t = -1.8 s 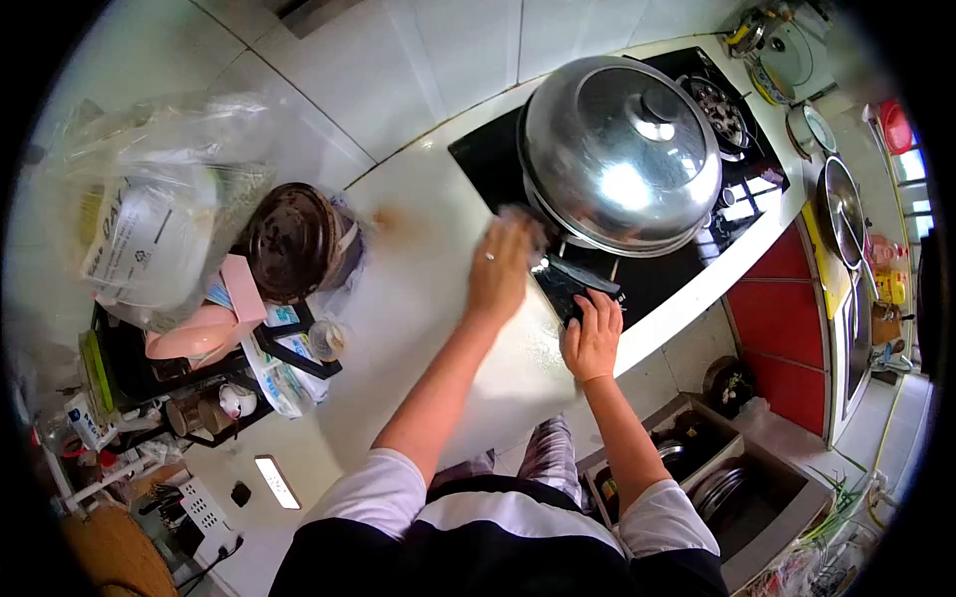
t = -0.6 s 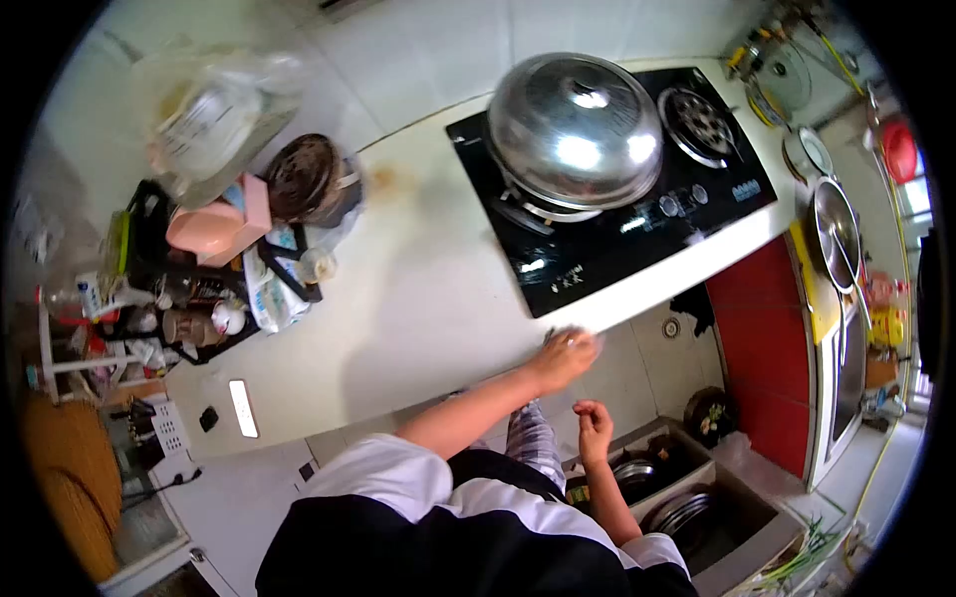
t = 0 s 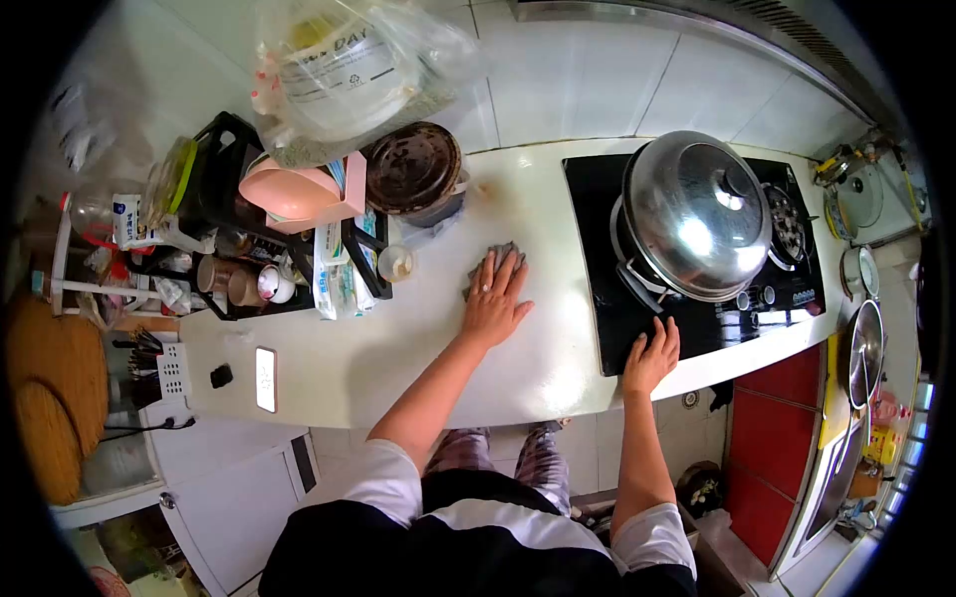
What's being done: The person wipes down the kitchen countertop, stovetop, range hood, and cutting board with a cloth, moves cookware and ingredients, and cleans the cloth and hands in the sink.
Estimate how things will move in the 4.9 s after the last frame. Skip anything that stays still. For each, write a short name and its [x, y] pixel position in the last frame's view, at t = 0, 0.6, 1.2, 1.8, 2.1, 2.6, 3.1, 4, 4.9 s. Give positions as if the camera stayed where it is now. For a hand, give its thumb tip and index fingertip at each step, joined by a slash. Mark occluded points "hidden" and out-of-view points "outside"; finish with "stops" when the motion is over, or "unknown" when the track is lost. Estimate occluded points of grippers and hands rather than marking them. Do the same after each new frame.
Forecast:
grey cleaning cloth: [497, 266] [514, 158] [569, 312] [569, 170] [570, 261] [572, 177] [603, 338] [610, 375] [484, 288]
left hand: [529, 304]/[522, 264] [529, 179]/[512, 145] [577, 329]/[602, 316] [567, 185]/[573, 160] [569, 266]/[586, 257] [569, 183]/[581, 166] [601, 354]/[621, 344] [605, 395]/[627, 386] [504, 313]/[491, 286]
right hand: [645, 336]/[656, 319] [644, 335]/[659, 316] [643, 337]/[658, 318] [643, 336]/[658, 318] [642, 338]/[658, 319] [642, 337]/[658, 319] [652, 351]/[656, 333] [637, 490]/[634, 481] [612, 462]/[604, 456]

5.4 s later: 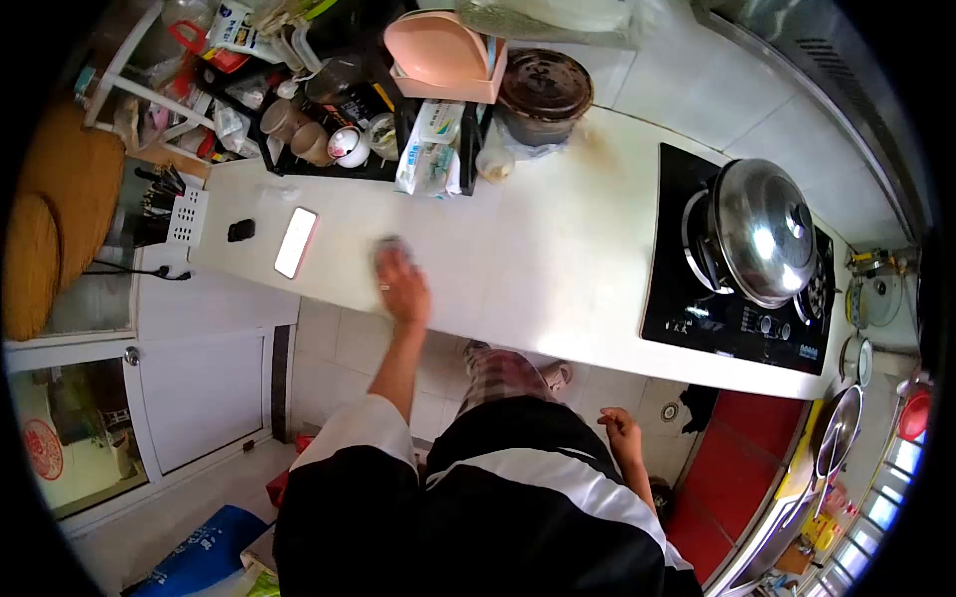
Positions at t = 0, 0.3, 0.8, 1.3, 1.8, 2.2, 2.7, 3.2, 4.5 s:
grey cleaning cloth: [391, 254] [587, 323] [604, 331] [709, 320] [697, 354] [754, 374] [800, 390] [797, 394] [804, 352]
left hand: [418, 267]/[395, 249] [592, 362]/[596, 326] [597, 361]/[610, 332] [692, 337]/[716, 319] [675, 370]/[704, 349] unknown
right hand: [610, 420]/[604, 412] [605, 423]/[598, 413] [627, 465]/[626, 455] [657, 437]/[660, 425] [669, 425]/[671, 414] [706, 432]/[708, 422] [742, 460]/[744, 452] [799, 490]/[808, 483] [744, 494]/[752, 489]

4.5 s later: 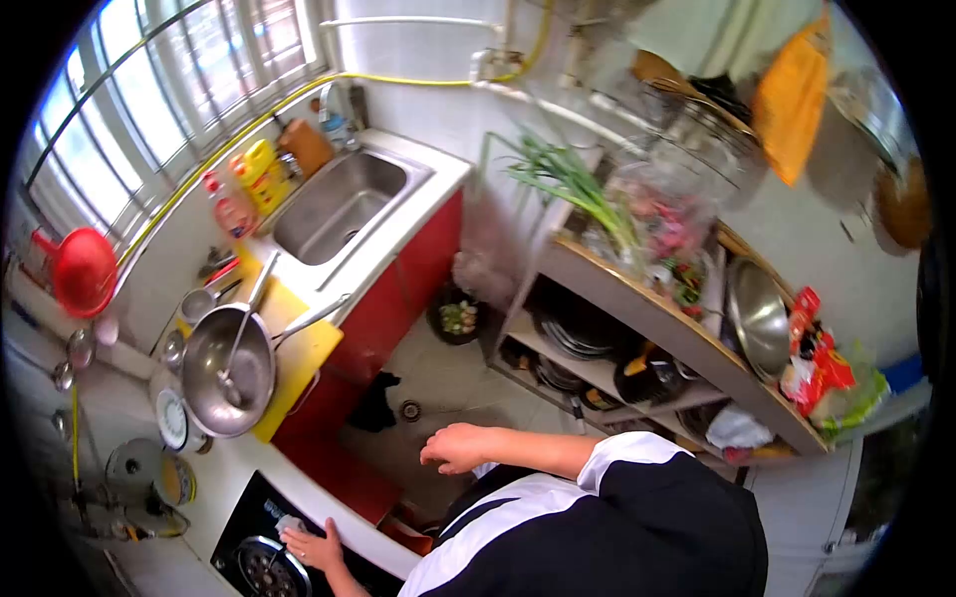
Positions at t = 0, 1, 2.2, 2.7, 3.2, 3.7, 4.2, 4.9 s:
grey cleaning cloth: [293, 528] hidden [328, 551] stops
conical steel wok lid: [757, 318] [771, 317] [281, 479] [188, 378] [210, 367] [212, 365] [212, 367] [304, 379]
long-handled steel wok: [229, 370] [229, 370] [229, 370] [237, 375] [250, 385] [246, 379] [246, 378] [319, 388]
steel spatula: [245, 327] [245, 327] [245, 327] [245, 327] [245, 327] [259, 291] [259, 291] [399, 286]
left hand: [330, 521]/[284, 530] [352, 533]/[317, 536] [315, 484]/[296, 470] [164, 376]/[153, 373] [204, 353]/[193, 349] [202, 351]/[188, 344] [206, 357]/[181, 343] [278, 387]/[255, 348]
right hand: [442, 472]/[422, 462] [737, 340]/[745, 331] [385, 527]/[364, 528] [288, 348]/[274, 324] [291, 344]/[298, 344] [293, 344]/[297, 344] [297, 343]/[299, 343] [432, 389]/[428, 378]

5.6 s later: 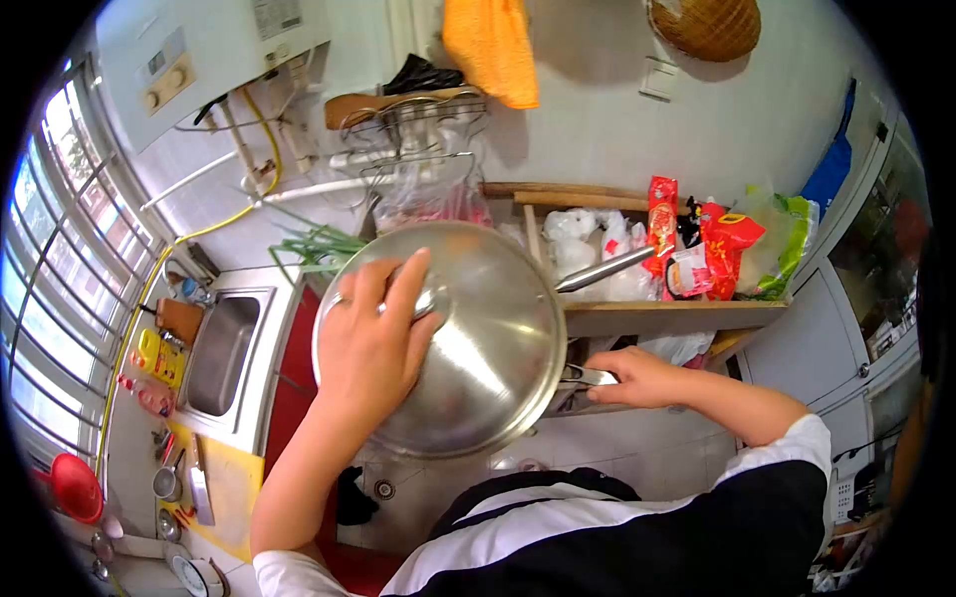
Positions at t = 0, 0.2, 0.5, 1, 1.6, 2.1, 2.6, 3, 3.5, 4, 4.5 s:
conical steel wok lid: [441, 336] [533, 281] [612, 234] [599, 243] [602, 238] stops
long-handled steel wok: [445, 348] [533, 298] [613, 244] [602, 250] stops
steel spatula: [595, 273] [678, 250] [721, 235] [698, 242] stops
left hand: [426, 320]/[420, 258] [553, 246]/[555, 192] [633, 200]/[637, 168] [623, 204]/[625, 179] [622, 219]/[623, 184] [523, 302]/[521, 296] [464, 279]/[445, 258] [483, 291]/[484, 278] [490, 289]/[480, 269] [508, 284]/[503, 271] [481, 265]/[481, 249]
right hand: [590, 399]/[586, 381] [655, 361]/[653, 351] [692, 313]/[692, 312] [677, 305]/[677, 306] [674, 306]/[672, 303] [681, 297]/[681, 297] [688, 289]/[688, 271] [507, 250]/[495, 249] [496, 236]/[493, 237] [513, 213]/[505, 211] [505, 214]/[497, 211]

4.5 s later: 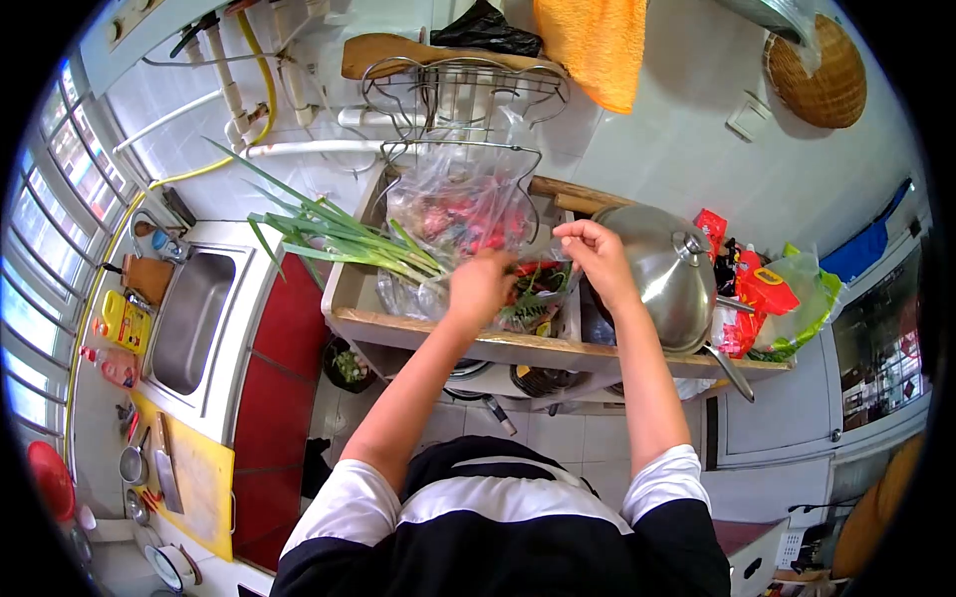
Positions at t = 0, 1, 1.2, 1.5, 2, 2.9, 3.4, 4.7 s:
clear bag of chili peppers: [536, 290] [516, 281] [503, 283] [526, 285] [503, 289] [503, 289] [503, 289] hidden
green onions in plastic bag: [370, 246] [370, 246] [370, 246] [370, 246] [370, 246] [371, 242] [351, 220] [389, 181]
left hand: [515, 286]/[517, 266] [515, 218]/[513, 211] [539, 192]/[536, 184] [501, 189]/[501, 169] [309, 423]/[305, 414] [383, 282]/[378, 279] [386, 254]/[377, 242] [292, 590]/outside
right hand: [564, 240]/[554, 233] [559, 224]/[549, 193] [536, 218]/[527, 180] [544, 221]/[528, 202] [520, 239]/[513, 216] [437, 289]/[436, 280] [399, 264]/[397, 257] [271, 545]/[267, 551]

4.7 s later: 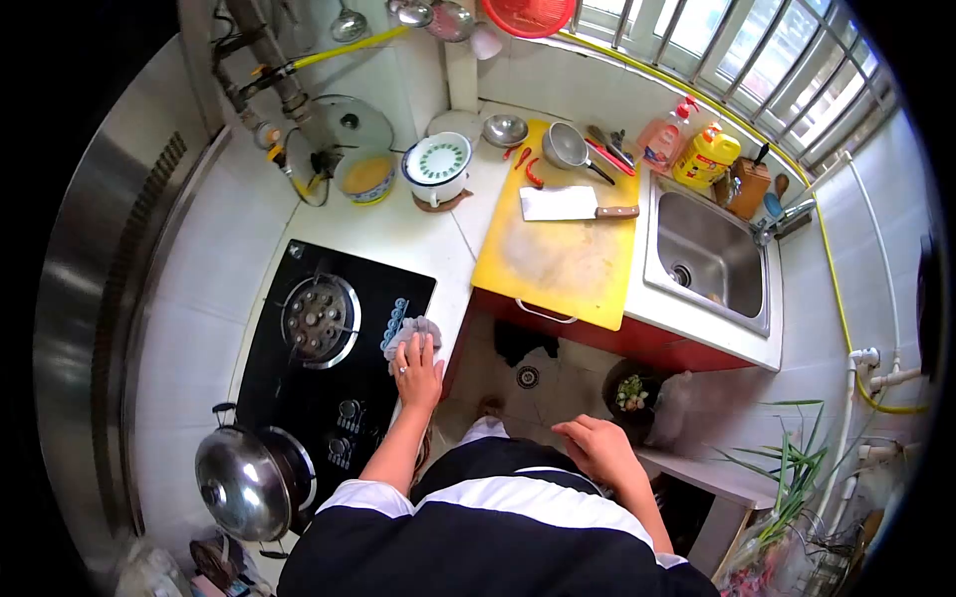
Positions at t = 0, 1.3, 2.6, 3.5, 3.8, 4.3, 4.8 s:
grey cleaning cloth: [412, 339] [446, 231] [440, 256] stops
small steel saucepan with black handle: [565, 146] [565, 146] [563, 144] [630, 115] [691, 172] [612, 124] [602, 126]
few red chili peppers: [526, 164] [526, 164] [526, 164] [513, 159] [536, 147] hidden hidden
left hand: [439, 363]/[427, 336] [464, 257]/[444, 232] [520, 177]/[513, 164] [514, 166]/[505, 162] [536, 153]/[531, 150] [581, 142]/[568, 131] [502, 143]/[491, 151]
right hand: [571, 442]/[561, 431] [577, 280]/[571, 262] [588, 171]/[583, 153] [653, 147]/[652, 138] [699, 206]/[695, 200] [630, 150]/[634, 139] [628, 153]/[627, 139]

